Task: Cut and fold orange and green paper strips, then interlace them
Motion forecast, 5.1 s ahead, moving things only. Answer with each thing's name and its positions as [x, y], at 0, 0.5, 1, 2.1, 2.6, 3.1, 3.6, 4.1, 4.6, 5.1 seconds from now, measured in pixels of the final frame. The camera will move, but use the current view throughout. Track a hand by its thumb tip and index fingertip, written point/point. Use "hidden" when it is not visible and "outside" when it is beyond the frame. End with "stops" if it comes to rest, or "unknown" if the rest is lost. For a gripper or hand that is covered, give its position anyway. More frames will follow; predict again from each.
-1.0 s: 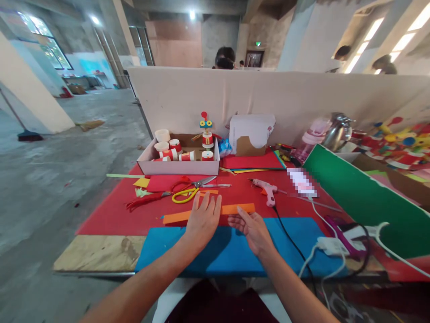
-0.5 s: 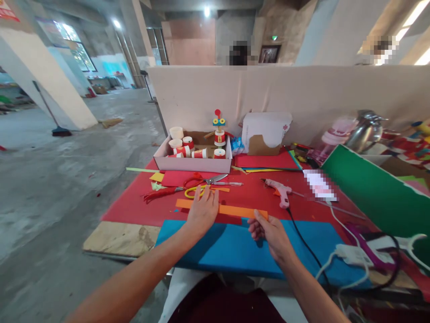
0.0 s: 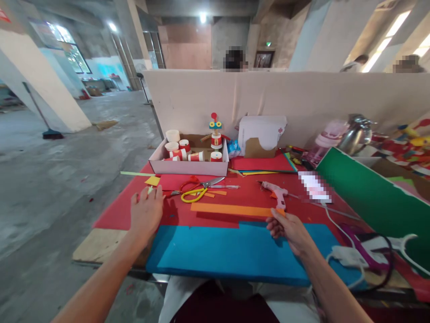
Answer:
long orange paper strip: [236, 211] [231, 214] [224, 210] [224, 212] [224, 213] [222, 214] [222, 212] [235, 205] [238, 209] [238, 209]
left hand: [162, 197]/[164, 187] [213, 217]/[217, 213] [211, 210]/[215, 206] [216, 216]/[215, 218] [213, 213]/[213, 218] [202, 216]/[202, 220] [186, 216]/[189, 217] [204, 217]/[212, 211] [197, 222]/[207, 213] [197, 220]/[206, 214]
right hand: [264, 206]/[265, 220] [267, 206]/[273, 217] [227, 211]/[225, 215] [227, 216]/[225, 217] [231, 214]/[231, 219] [228, 215]/[227, 219] [250, 212]/[248, 218] [208, 228]/[209, 211] [247, 222]/[246, 208] [252, 221]/[258, 207]

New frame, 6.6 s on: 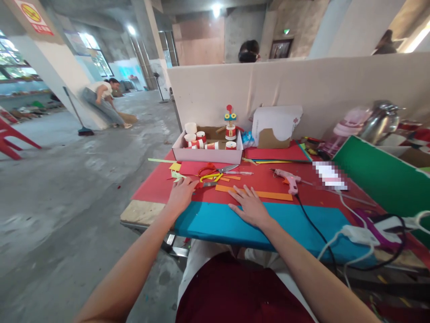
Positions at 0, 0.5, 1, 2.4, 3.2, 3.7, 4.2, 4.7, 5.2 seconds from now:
long orange paper strip: [255, 193] [255, 193] [255, 193] [255, 193] [247, 191] stops
red utility knife: [200, 185] [201, 190] [201, 191] [205, 192] [202, 191] [203, 191] [207, 191] stops
left hand: [192, 188]/[198, 181] [192, 193]/[199, 187] [193, 192]/[199, 187] [197, 195]/[205, 189] [194, 194]/[200, 188] [196, 194]/[203, 188] stops
right hand: [227, 205]/[228, 191] [225, 204]/[228, 191] [222, 204]/[224, 191] [222, 203]/[225, 189] [232, 197]/[229, 187] [236, 202]/[232, 192] [236, 202]/[232, 192] [234, 203]/[230, 191] [232, 201]/[228, 190]

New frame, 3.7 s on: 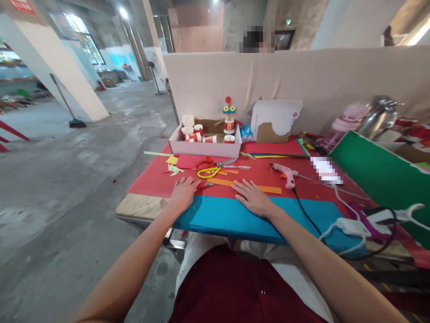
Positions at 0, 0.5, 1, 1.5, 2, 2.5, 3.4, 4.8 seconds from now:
red utility knife: [201, 185] [205, 184] [204, 184] [205, 185] [206, 187] [208, 186] [208, 187] [212, 187]
left hand: [194, 187]/[201, 182] [197, 187]/[204, 181] [196, 186]/[202, 180] [197, 188]/[204, 182] [199, 188]/[205, 182] [201, 188]/[208, 182] [201, 189]/[209, 182] [203, 187]/[214, 184]
right hand: [235, 196]/[230, 185] [235, 196]/[231, 185] [232, 197]/[229, 184] [231, 194]/[227, 184] [231, 194]/[228, 184] [231, 194]/[227, 184] [235, 195]/[232, 185] [242, 188]/[230, 184]

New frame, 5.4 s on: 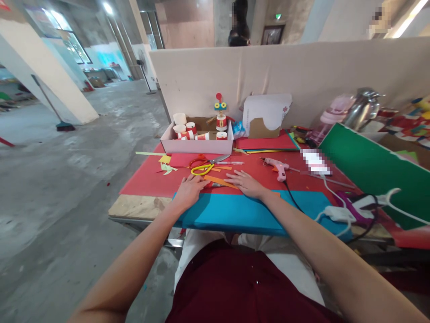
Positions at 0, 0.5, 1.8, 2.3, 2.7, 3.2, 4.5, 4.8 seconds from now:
red utility knife: [208, 185] [212, 186] [210, 183] [214, 184] [215, 186] [213, 184] [221, 187] [223, 187]
left hand: [200, 185]/[210, 181] [204, 186]/[213, 182] [199, 185]/[210, 179] [202, 186]/[213, 181] [205, 186]/[215, 181] [199, 186]/[211, 181] [212, 187]/[222, 182] [214, 188]/[224, 182]

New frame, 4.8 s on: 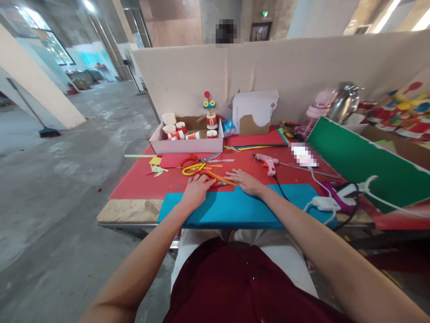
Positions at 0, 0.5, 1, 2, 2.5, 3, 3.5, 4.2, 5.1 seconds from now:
long orange paper strip: [229, 182] [229, 182] [223, 176] [218, 175] stops
red utility knife: [215, 185] [217, 184] [210, 179] [212, 180] [212, 181] [214, 182] [216, 183] [222, 184] [228, 185]
left hand: [206, 186]/[216, 180] [208, 186]/[218, 180] [202, 181]/[210, 175] [203, 182]/[211, 177] [202, 182]/[211, 177] [206, 184]/[214, 179] [208, 184]/[216, 179] [214, 186]/[222, 180] [220, 187]/[227, 180]
right hand: [236, 181]/[223, 178] [236, 182]/[223, 178] [225, 172]/[216, 170] [237, 178]/[229, 178] [237, 178]/[229, 177] [237, 177]/[228, 177] [237, 178]/[229, 178] [237, 177]/[229, 177] [244, 176]/[233, 176]

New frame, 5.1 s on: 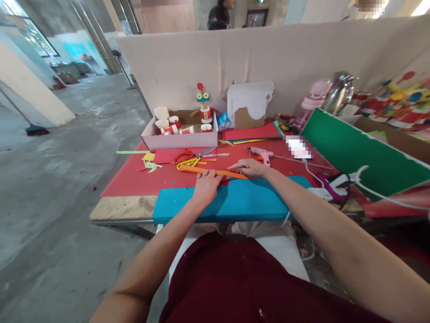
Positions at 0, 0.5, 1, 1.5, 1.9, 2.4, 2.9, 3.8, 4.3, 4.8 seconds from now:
long orange paper strip: [213, 171] [210, 170] [210, 170] [210, 171] [210, 171] [210, 172] [209, 171] [212, 169] [211, 169] [205, 168]
red utility knife: [224, 179] [219, 177] [222, 177] [223, 178] [224, 179] [225, 179] [220, 181] [130, 179] [128, 182] [128, 182]
left hand: [215, 181]/[223, 175] [209, 179]/[217, 172] [212, 180]/[220, 173] [214, 180]/[221, 175] [216, 181]/[223, 175] [216, 181]/[223, 175] [213, 184]/[220, 177] [135, 178]/[131, 175] unknown
right hand: [239, 170]/[229, 170] [240, 173]/[233, 171] [240, 172]/[231, 172] [240, 172]/[231, 172] [240, 172]/[232, 172] [241, 172]/[232, 172] [240, 172]/[232, 172] [235, 175]/[234, 168] [235, 173]/[236, 168] [246, 155]/[241, 164]

